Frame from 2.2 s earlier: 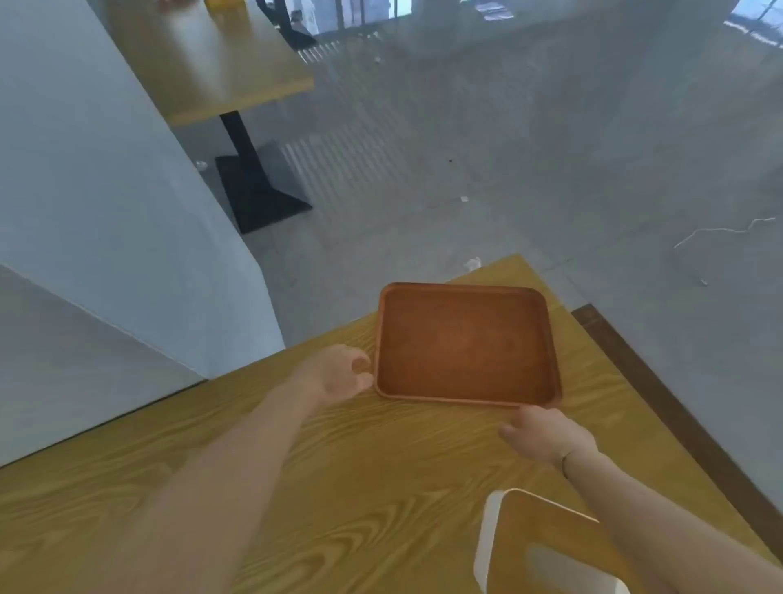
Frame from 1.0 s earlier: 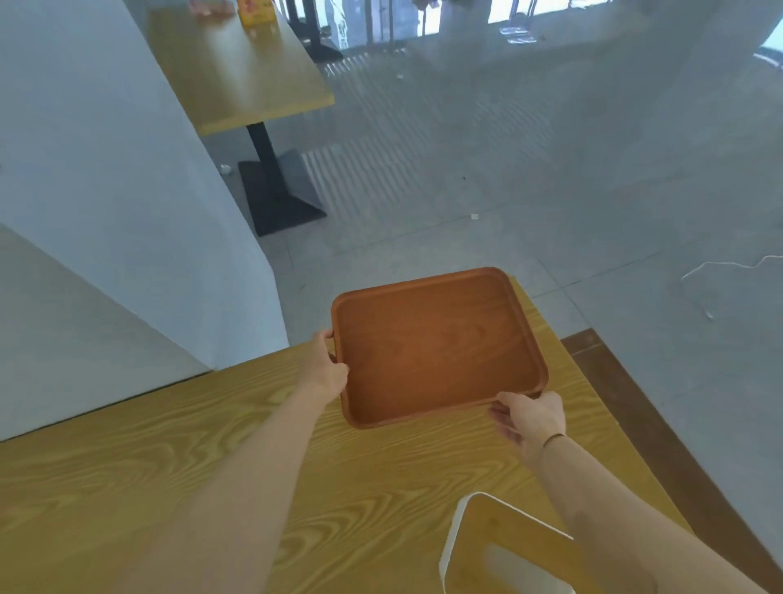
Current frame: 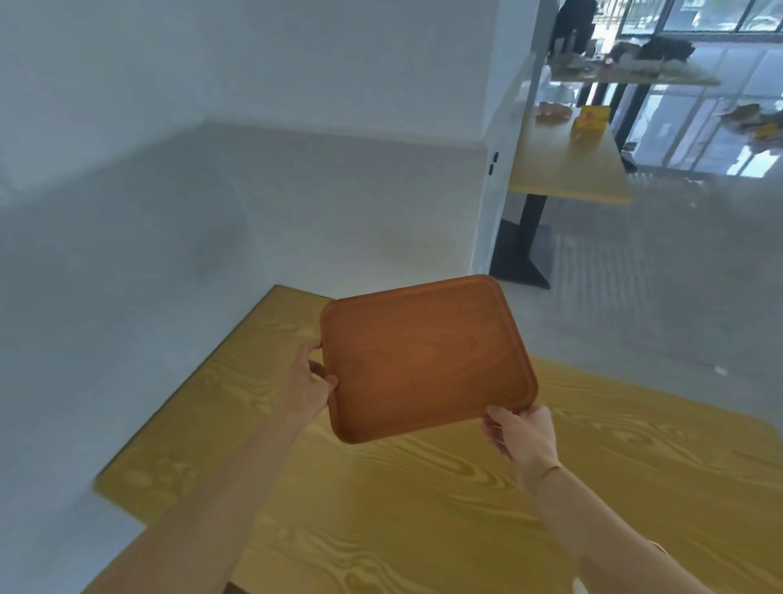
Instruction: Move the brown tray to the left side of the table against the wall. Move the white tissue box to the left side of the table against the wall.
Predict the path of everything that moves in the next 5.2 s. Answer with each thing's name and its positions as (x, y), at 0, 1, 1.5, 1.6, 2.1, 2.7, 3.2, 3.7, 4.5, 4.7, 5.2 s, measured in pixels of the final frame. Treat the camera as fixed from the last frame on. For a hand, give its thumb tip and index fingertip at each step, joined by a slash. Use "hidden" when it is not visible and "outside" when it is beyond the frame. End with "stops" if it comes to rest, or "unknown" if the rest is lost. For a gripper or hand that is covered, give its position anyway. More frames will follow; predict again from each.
brown wooden tray: (426, 358) (340, 350) (392, 363) (394, 365) (395, 359) (392, 351) stops
left hand: (335, 381)/(326, 345) (263, 355)/(263, 324) (328, 353)/(333, 331) (334, 352)/(339, 332) (339, 347)/(345, 329) (343, 339)/(344, 317) (342, 370)/(334, 337) (345, 371)/(337, 336) (404, 436)/(416, 413) (442, 507)/(459, 476) outside
right hand: (491, 410)/(501, 408) (385, 408)/(387, 410) (418, 420)/(423, 425) (418, 422)/(423, 429) (413, 412)/(420, 423) (412, 395)/(424, 420) (410, 398)/(455, 390) (410, 397)/(457, 386) (468, 515)/(494, 515) outside outside

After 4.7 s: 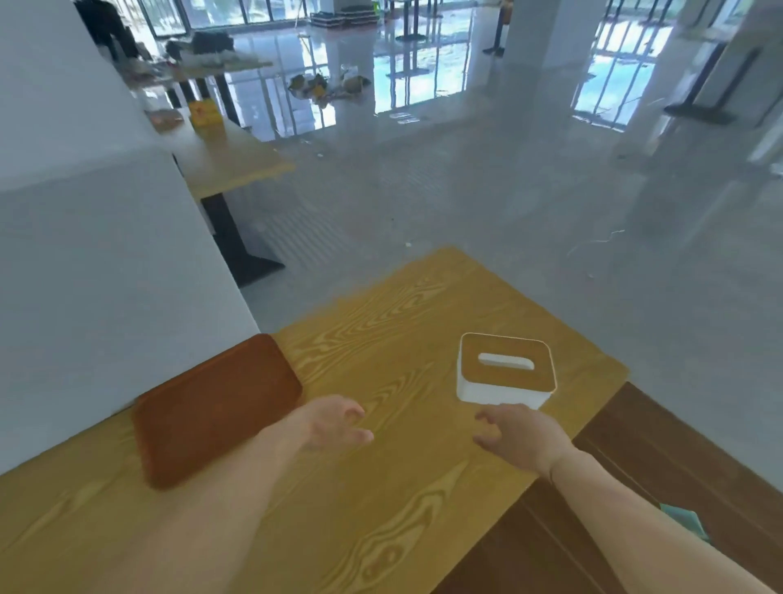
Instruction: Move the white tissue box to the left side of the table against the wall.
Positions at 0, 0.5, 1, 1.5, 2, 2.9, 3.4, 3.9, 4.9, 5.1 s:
white tissue box with wooden lid: (505, 369) (505, 369) (505, 369) (497, 382) (496, 382) (490, 397) (387, 499) outside outside outside
left hand: (379, 435)/(367, 412) (480, 428)/(468, 391) (486, 386)/(476, 338) (488, 395)/(479, 327) (489, 394)/(480, 327) (507, 443)/(471, 350) outside/(333, 488) outside outside outside
right hand: (480, 432)/(480, 411) (616, 455)/(608, 426) (556, 398)/(558, 350) (520, 398)/(526, 330) (519, 394)/(524, 328) (540, 435)/(521, 341) (448, 562)/(394, 438) outside outside/(38, 584) outside/(50, 540)

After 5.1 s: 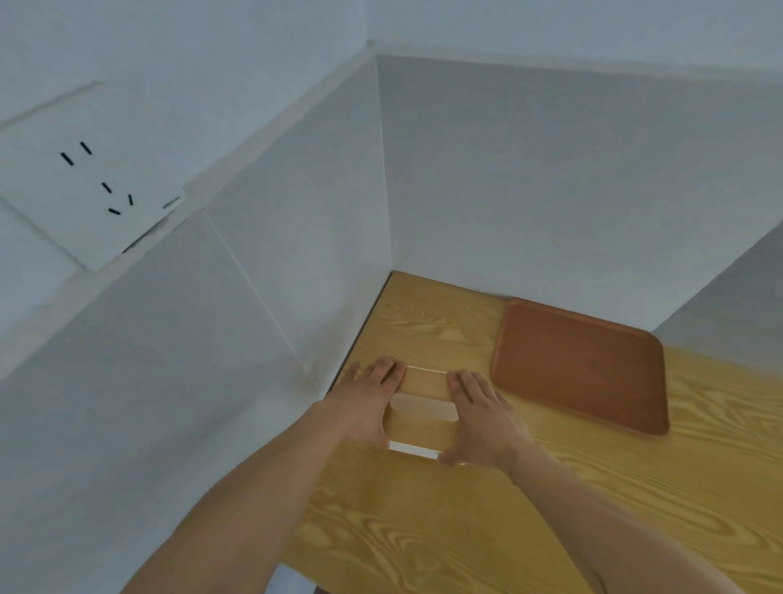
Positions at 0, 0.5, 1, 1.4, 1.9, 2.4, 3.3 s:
white tissue box with wooden lid: (422, 410) (414, 371) (415, 366) (414, 359) (413, 320) (415, 288) (418, 275)
left hand: (390, 443)/(403, 357) (379, 400)/(399, 327) (401, 424)/(386, 359) (398, 423)/(385, 363) (405, 373)/(389, 316) (400, 334)/(395, 283) (402, 316)/(399, 273)
right hand: (432, 453)/(453, 363) (418, 408)/(442, 335) (414, 448)/(438, 387) (415, 431)/(436, 385) (416, 375)/(432, 330) (421, 337)/(431, 296) (431, 317)/(433, 280)

